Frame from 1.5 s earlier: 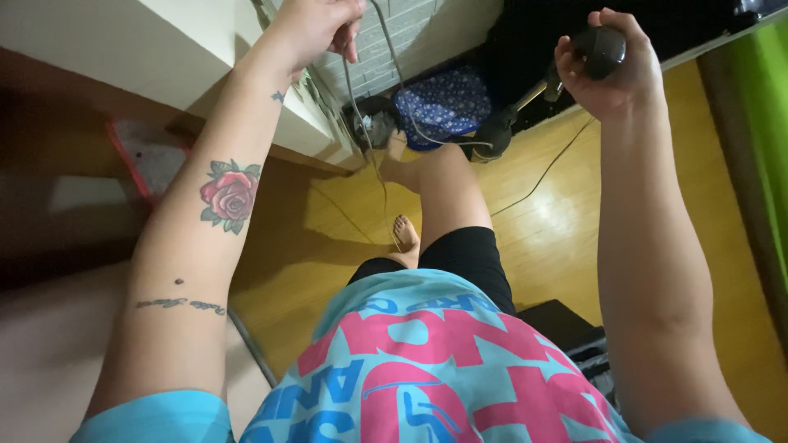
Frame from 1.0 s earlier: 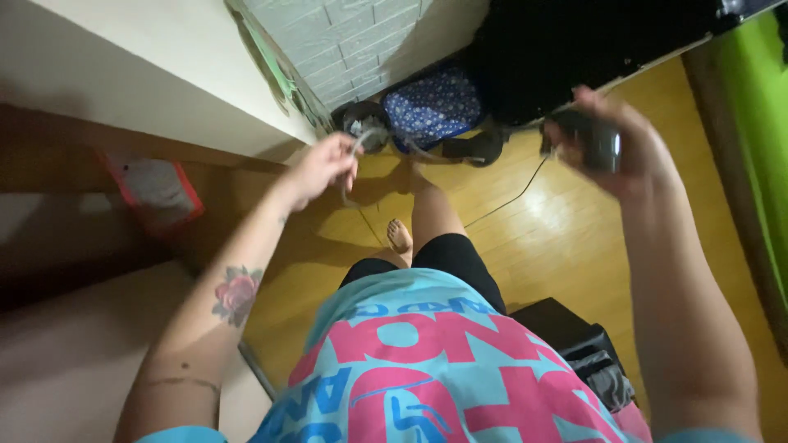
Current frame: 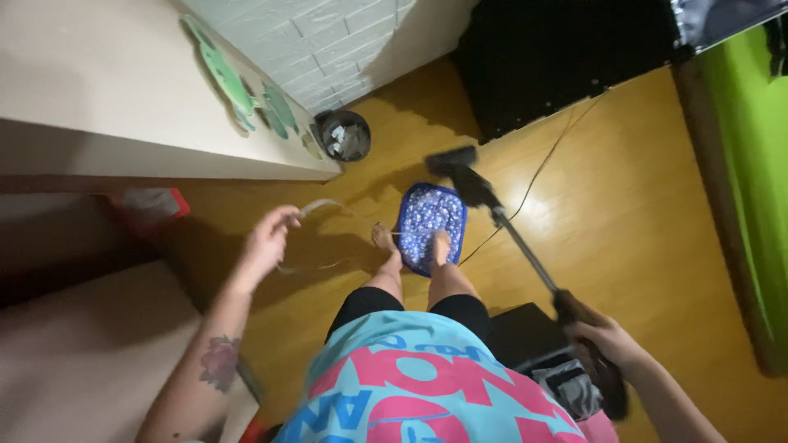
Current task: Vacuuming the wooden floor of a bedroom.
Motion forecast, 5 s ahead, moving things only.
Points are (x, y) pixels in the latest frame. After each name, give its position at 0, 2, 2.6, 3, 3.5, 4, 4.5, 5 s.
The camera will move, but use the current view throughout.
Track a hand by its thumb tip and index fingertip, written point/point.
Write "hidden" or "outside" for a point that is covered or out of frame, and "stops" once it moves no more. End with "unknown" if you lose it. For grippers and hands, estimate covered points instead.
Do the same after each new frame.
black stick vacuum cleaner: (517, 240) (409, 185) (524, 183) (523, 155) (544, 192) (588, 213) (581, 182) (575, 176)
grey vacuum power cord: (302, 213) hidden (363, 215) (325, 244) (327, 239) (350, 220) (367, 204) (348, 212)
right hand: (567, 324)/(559, 308) (426, 226)/(428, 224) (564, 220)/(552, 221) (554, 174)/(544, 178) (602, 218)/(586, 220) (657, 227)/(642, 242) (639, 156)/(609, 172) (633, 131)/(599, 144)

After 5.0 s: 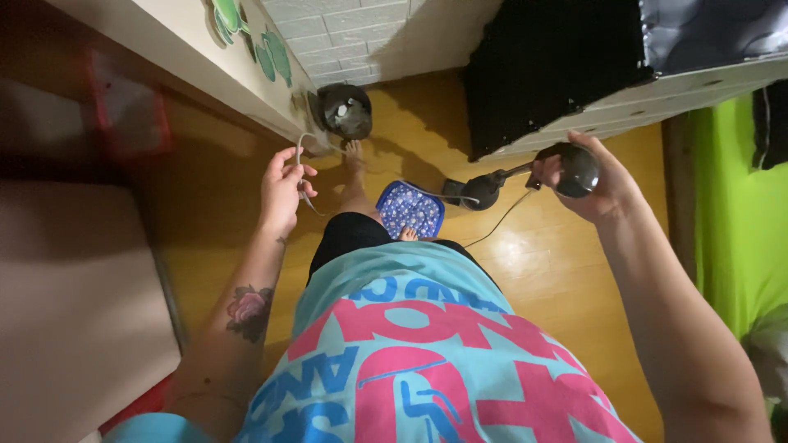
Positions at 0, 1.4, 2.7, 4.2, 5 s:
black stick vacuum cleaner: (520, 171) (464, 185) (503, 216) (568, 398) (757, 369)
grey vacuum power cord: (299, 154) (296, 116) (356, 151) (560, 208) (675, 177)
left hand: (300, 165)/(302, 151) (286, 121)/(301, 114) (335, 150)/(351, 147) (553, 212)/(558, 208) (665, 185)/(664, 180)
right hand: (577, 134)/(548, 145) (458, 187)/(452, 189) (488, 241)/(474, 241) outside/(536, 433) (755, 439)/(738, 426)

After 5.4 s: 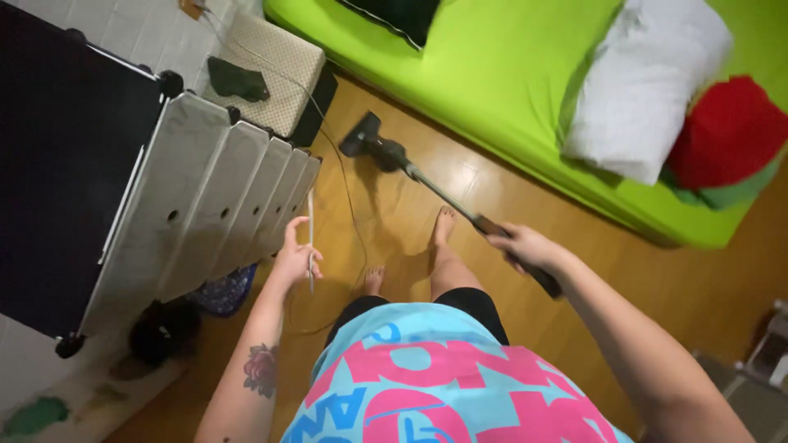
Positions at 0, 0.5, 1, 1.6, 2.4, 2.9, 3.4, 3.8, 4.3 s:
black stick vacuum cleaner: (441, 194) (517, 138) (451, 115) (572, 287) (738, 321) (717, 372) outside outside outside
grey vacuum power cord: (310, 231) (338, 185) (397, 143) (477, 161) (734, 184) outside outside outside outside
left hand: (309, 243)/(303, 218) (347, 197)/(351, 188) (397, 161)/(401, 143) (457, 172)/(483, 163) (725, 188)/(729, 186) outside outside outside outside
right hand: (488, 240)/(483, 227) (573, 161)/(563, 154) (496, 143)/(489, 136) (584, 366)/(572, 358) (710, 336)/(696, 337) (677, 422)/(675, 411) outside outside outside

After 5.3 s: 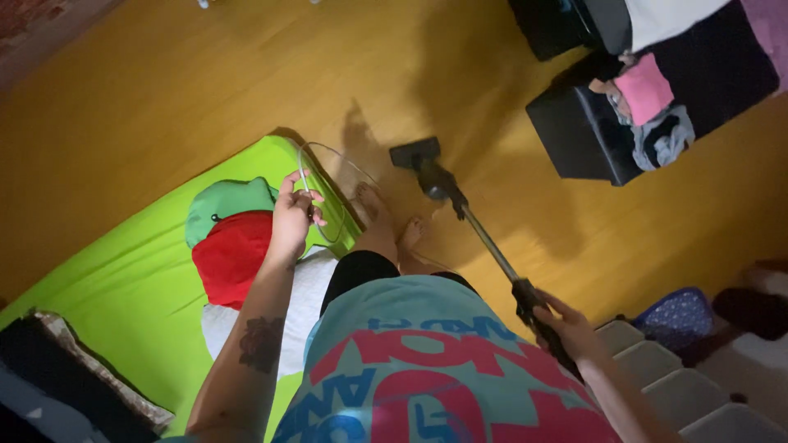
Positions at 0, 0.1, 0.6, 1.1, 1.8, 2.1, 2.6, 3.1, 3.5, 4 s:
black stick vacuum cleaner: (480, 231) (479, 222) (427, 75) (430, 13) outside outside outside outside outside outside
grey vacuum power cord: (303, 175) (309, 172) (321, 102) (311, 36) outside outside outside outside outside outside
left hand: (308, 197)/(307, 171) (314, 197)/(314, 171) (322, 120)/(323, 96) (310, 47)/(314, 28) outside outside outside outside outside outside
right hand: (535, 309)/(530, 292) (534, 295)/(528, 279) (464, 124)/(460, 133) (472, 65)/(466, 72) outside outside outside outside outside outside

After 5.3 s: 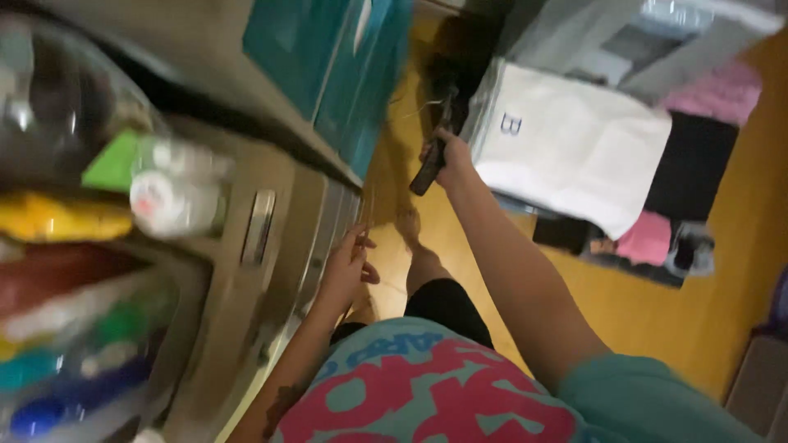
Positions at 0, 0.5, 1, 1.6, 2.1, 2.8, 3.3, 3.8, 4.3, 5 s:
black stick vacuum cleaner: (443, 117) (446, 305) (512, 357) (588, 407) outside outside outside outside outside outside
grey vacuum power cord: (362, 228) (373, 307) (425, 328) (495, 373) (514, 359) (611, 380) (718, 401) (717, 407) (716, 415) outside
left hand: (363, 251)/(366, 225) (367, 323)/(375, 299) (414, 346)/(426, 327) (486, 391)/(496, 370) (503, 372)/(517, 354) (603, 390)/(615, 376) (702, 412)/(712, 398) (716, 407)/(711, 404) (710, 419)/(710, 415) (779, 385)/(785, 386)
right hand: (438, 127)/(434, 132) (460, 355)/(454, 350) (520, 418)/(508, 398) outside/(583, 442) outside outside outside outside outside outside

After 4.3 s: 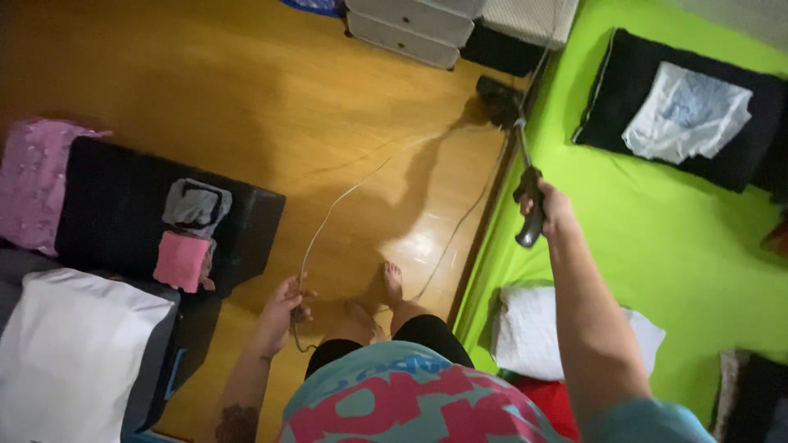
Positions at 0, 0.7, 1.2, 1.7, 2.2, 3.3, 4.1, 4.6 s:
black stick vacuum cleaner: (523, 148) (424, 156) (329, 95) (291, 96) (226, 100) outside outside outside
grey vacuum power cord: (302, 277) (269, 199) (221, 163) (202, 164) (167, 137) outside outside outside
left hand: (298, 293)/(306, 276) (261, 223)/(269, 207) (214, 180)/(223, 164) (196, 177)/(210, 170) (168, 151)/(168, 137) outside outside outside
right hand: (543, 178)/(529, 183) (445, 187)/(438, 191) (347, 120)/(338, 132) (327, 129)/(327, 147) (279, 114)/(285, 117) outside outside outside

